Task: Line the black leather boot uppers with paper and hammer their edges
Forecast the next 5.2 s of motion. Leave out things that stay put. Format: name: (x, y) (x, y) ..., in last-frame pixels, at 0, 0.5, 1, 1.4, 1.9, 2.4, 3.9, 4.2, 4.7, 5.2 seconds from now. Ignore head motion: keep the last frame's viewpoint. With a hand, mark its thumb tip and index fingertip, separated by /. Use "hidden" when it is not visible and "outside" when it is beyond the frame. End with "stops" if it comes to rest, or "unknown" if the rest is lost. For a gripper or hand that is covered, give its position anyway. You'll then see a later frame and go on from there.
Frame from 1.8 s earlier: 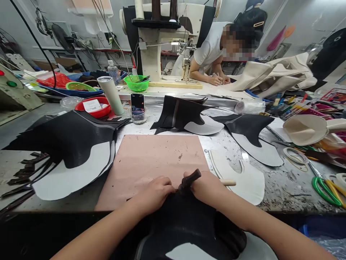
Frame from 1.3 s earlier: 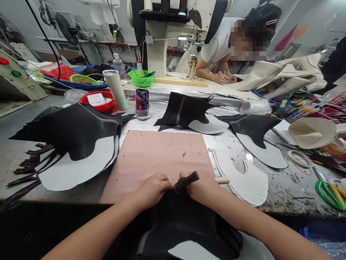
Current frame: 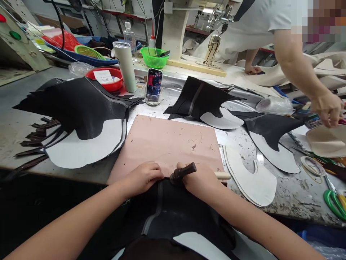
hammer with wooden handle: (186, 171) (181, 174) (183, 173) (181, 172) (183, 169) (173, 172) (182, 166) (215, 170) (280, 189) hidden
black leather boot upper with white lining: (178, 214) (176, 213) (175, 213) (174, 213) (175, 213) (174, 214) (178, 215) (181, 214) (214, 179) (221, 92)
left hand: (160, 176)/(163, 182) (158, 178)/(161, 182) (155, 179)/(158, 183) (153, 179)/(154, 181) (151, 182)/(154, 186) (149, 185)/(151, 189) (141, 197)/(145, 201) (150, 189)/(150, 188) (217, 137)/(211, 140) (224, 73)/(222, 77)
right hand: (187, 174)/(182, 174) (181, 174)/(176, 175) (183, 173)/(176, 173) (178, 176)/(173, 177) (174, 174)/(171, 176) (171, 174)/(167, 176) (174, 170)/(168, 172) (207, 171)/(202, 172) (282, 179)/(285, 171) (280, 149)/(277, 140)

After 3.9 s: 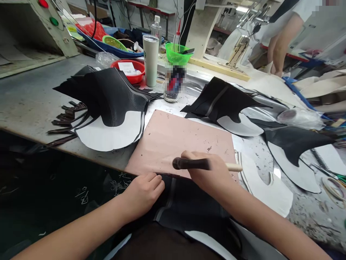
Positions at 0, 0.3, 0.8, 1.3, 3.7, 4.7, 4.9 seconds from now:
hammer with wooden handle: (195, 164) (226, 173) (290, 203) hidden (345, 221) (327, 203) (296, 197)
black leather boot upper with white lining: (187, 209) (191, 209) (259, 186) (276, 91) (256, 103) stops
black leather boot upper with white lining: (292, 149) (292, 149) (292, 149) (292, 149) (193, 193) (200, 206) (200, 204)
left hand: (156, 185)/(159, 190) (165, 180)/(165, 179) (245, 139)/(237, 142) (254, 75)/(250, 79) (215, 212)/(232, 198) (220, 191)/(221, 180) (222, 182)/(221, 180)
right hand: (191, 165)/(184, 166) (223, 172)/(216, 173) (297, 193)/(301, 186) (299, 163)/(297, 154) (238, 222)/(229, 218) (293, 198)/(295, 201) (266, 193)/(266, 194)

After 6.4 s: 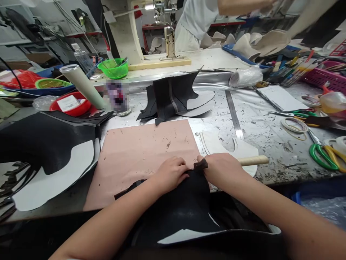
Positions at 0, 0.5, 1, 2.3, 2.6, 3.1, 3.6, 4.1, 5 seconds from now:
hammer with wooden handle: (205, 165) (213, 153) (208, 156) (196, 166) (191, 164) (184, 165) (172, 171) (157, 175) (139, 181)
black leather boot upper with white lining: (181, 209) (179, 204) (180, 205) (179, 207) (178, 208) (175, 211) (170, 216) (166, 218) (152, 225)
left hand: (188, 171)/(188, 170) (184, 169)/(187, 173) (184, 168)/(186, 172) (172, 173)/(179, 176) (168, 174)/(174, 178) (159, 178)/(168, 181) (150, 182)/(160, 184) (142, 185)/(151, 187) (132, 193)/(139, 197)
right hand: (206, 165)/(205, 170) (207, 159)/(204, 160) (202, 161)/(200, 163) (196, 164)/(193, 166) (194, 166)/(191, 166) (186, 168)/(184, 169) (178, 172)/(174, 174) (168, 175)/(165, 178) (155, 178)/(153, 180)

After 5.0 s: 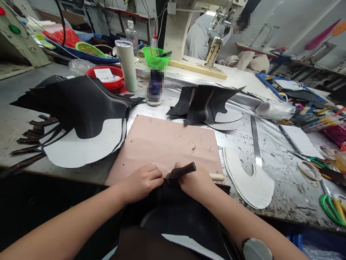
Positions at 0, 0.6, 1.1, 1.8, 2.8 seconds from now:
hammer with wooden handle: (184, 171) (196, 170) (173, 177) (176, 168) (157, 177)
black leather boot upper with white lining: (177, 217) (175, 216) (170, 219) (166, 223) (170, 225)
left hand: (161, 180)/(164, 186) (153, 180)/(158, 184) (151, 181)/(154, 184) (147, 182)/(152, 185) (143, 201)/(148, 197)
right hand: (184, 174)/(181, 175) (181, 170)/(175, 169) (174, 178)/(169, 179) (170, 171)/(166, 172) (158, 175)/(157, 177)

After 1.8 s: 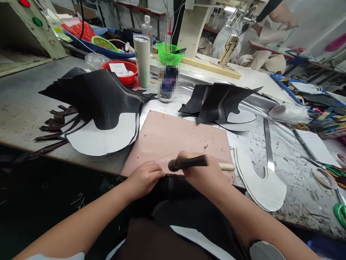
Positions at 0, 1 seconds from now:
hammer with wooden handle: (191, 162) (172, 170)
left hand: (161, 174)/(166, 177) (158, 191)/(162, 188)
right hand: (184, 165)/(180, 165) (173, 167)/(171, 169)

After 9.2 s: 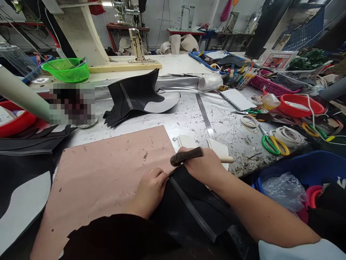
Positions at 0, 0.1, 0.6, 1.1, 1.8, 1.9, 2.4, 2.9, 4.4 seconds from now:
hammer with wooden handle: (190, 155) (192, 155) (185, 164) (182, 163) (179, 163) (173, 166) (180, 173) (177, 168) (147, 192)
black leather boot upper with white lining: (181, 213) (181, 210) (180, 218) (178, 226) (178, 224) (175, 223) (175, 224) (174, 227) (158, 250)
left hand: (166, 175)/(168, 179) (165, 176)/(168, 181) (162, 180)/(166, 184) (159, 183)/(165, 185) (157, 184)/(162, 188) (157, 185)/(163, 187) (154, 188)/(160, 189) (147, 194)/(156, 193) (125, 215)/(132, 218)
right hand: (185, 158)/(182, 158) (185, 158)/(182, 158) (182, 167)/(179, 167) (183, 167)/(181, 167) (178, 166)/(173, 167) (176, 168)/(171, 170) (174, 171)/(172, 174) (173, 173)/(170, 175) (149, 195)/(146, 199)

